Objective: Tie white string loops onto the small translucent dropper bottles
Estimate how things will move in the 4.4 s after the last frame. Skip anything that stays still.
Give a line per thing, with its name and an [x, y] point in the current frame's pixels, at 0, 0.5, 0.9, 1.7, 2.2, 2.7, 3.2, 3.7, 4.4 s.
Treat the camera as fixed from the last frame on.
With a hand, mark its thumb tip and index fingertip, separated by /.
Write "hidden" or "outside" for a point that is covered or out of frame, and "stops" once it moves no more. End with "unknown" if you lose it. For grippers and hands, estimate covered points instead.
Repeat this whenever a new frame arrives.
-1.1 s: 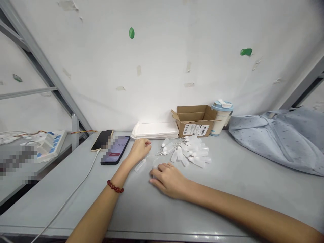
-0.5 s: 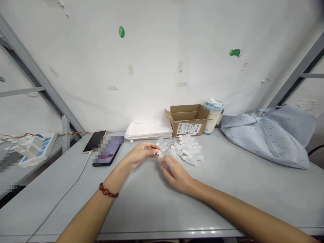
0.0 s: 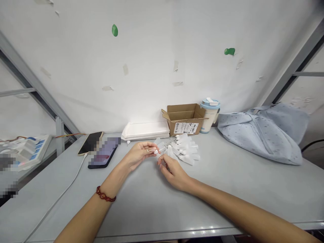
small translucent dropper bottle: [159, 159] [159, 158] [160, 157] [164, 159] [163, 153] stops
white dropper cap with string loop: [156, 152] [158, 153] [156, 153] [158, 152] [161, 151] [161, 150] [164, 149] stops
left hand: [158, 149]/[158, 149] [162, 153]/[161, 153] [158, 156]/[159, 152] [159, 153]/[161, 153] [160, 150]/[158, 158] [161, 150]/[159, 158] [163, 149]/[162, 159] [164, 153]/[163, 157] [164, 151]/[161, 161]
right hand: [163, 167]/[159, 166] [163, 166]/[160, 166] [162, 165]/[161, 166] [165, 157]/[168, 156] [165, 151]/[165, 152] [166, 152]/[165, 152] [167, 149]/[166, 151] [168, 146]/[172, 156] [168, 148]/[170, 156]

